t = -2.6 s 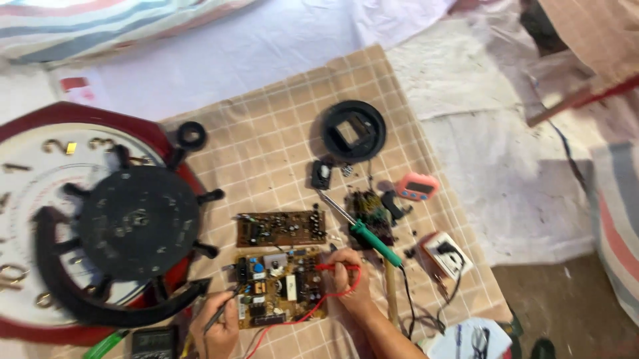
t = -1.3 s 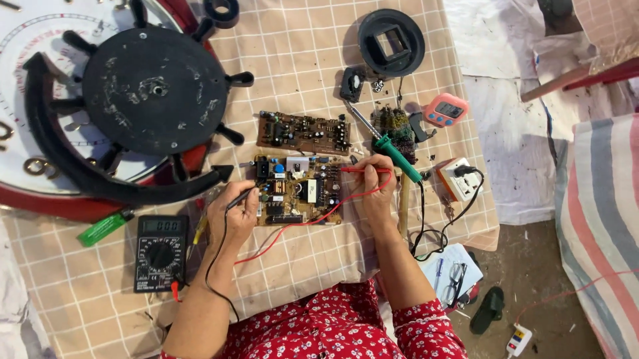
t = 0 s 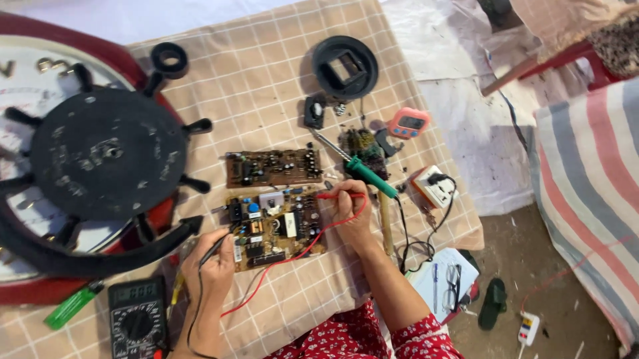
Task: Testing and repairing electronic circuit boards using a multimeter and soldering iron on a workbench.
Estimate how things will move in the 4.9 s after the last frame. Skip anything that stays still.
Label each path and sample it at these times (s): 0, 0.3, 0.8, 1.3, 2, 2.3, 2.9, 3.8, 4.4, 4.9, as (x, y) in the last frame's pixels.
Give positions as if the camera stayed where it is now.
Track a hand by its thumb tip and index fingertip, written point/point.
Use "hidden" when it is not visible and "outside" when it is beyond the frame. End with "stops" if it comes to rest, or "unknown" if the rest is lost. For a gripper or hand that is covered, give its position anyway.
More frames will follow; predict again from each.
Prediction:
black multimeter probe: (211, 251) (208, 249) (210, 247) (213, 246) (210, 251) (212, 250) (208, 256) outside hidden hidden
red multimeter probe: (336, 195) (337, 195) (330, 198) (327, 198) (337, 200) (334, 201) (329, 212) (57, 354) (78, 337) hidden
left hand: (228, 238)/(226, 230) (226, 237)/(224, 231) (226, 233)/(224, 231) (222, 234)/(223, 231) (225, 236)/(227, 234) (227, 234)/(227, 233) (212, 251)/(212, 248) outside (97, 352)/(91, 347) (139, 318)/(128, 318)
right hand: (344, 190)/(340, 189) (342, 190)/(339, 188) (334, 193)/(331, 195) (337, 190)/(339, 188) (347, 191)/(347, 189) (343, 192)/(343, 189) (336, 201)/(335, 206) outside (238, 298)/(223, 303) (206, 314)/(193, 315)

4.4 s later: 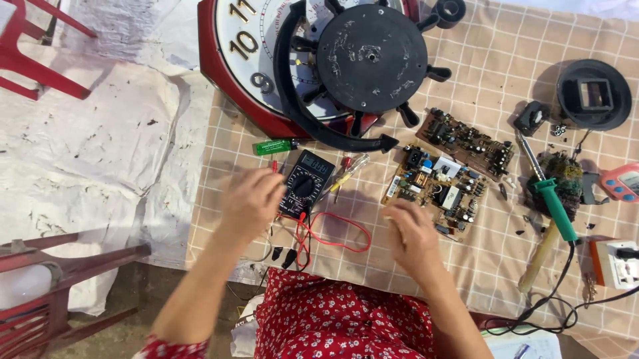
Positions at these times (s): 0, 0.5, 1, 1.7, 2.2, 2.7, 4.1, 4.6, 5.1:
black digital multimeter: (305, 184) (311, 179) (305, 187) (303, 182) (299, 188) (288, 175) stops
yellow tester screwdriver: (342, 178) (342, 178) (342, 178) (342, 178) (342, 178) (342, 178) (344, 181) (446, 220) (517, 219)
left hand: (283, 186)/(282, 180) (310, 185)/(305, 179) (303, 191)/(300, 186) (302, 187)/(295, 186) (308, 217)/(283, 177) (290, 202)/(283, 169) (337, 201)/(338, 185) (428, 232)/(437, 219) (412, 191)/(406, 167)
right hand: (391, 220)/(382, 214) (367, 212)/(360, 206) (326, 197)/(292, 164) (319, 202)/(297, 162) (485, 233)/(480, 211) (472, 249)/(471, 228) (509, 232)/(501, 224) (496, 244)/(488, 217) (522, 199)/(507, 198)

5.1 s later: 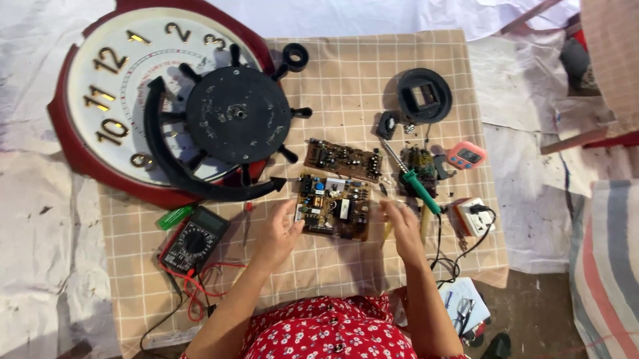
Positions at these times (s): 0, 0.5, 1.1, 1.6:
tan circuit board with blue and white parts: (333, 205) (341, 220) (345, 229) (345, 229)
left hand: (304, 225)/(296, 204) (306, 227)/(292, 202) (312, 236)/(311, 218) (302, 244)/(305, 228)
right hand: (385, 205)/(378, 205) (386, 206)/(376, 202) (372, 184)/(375, 162) (361, 173)/(357, 148)

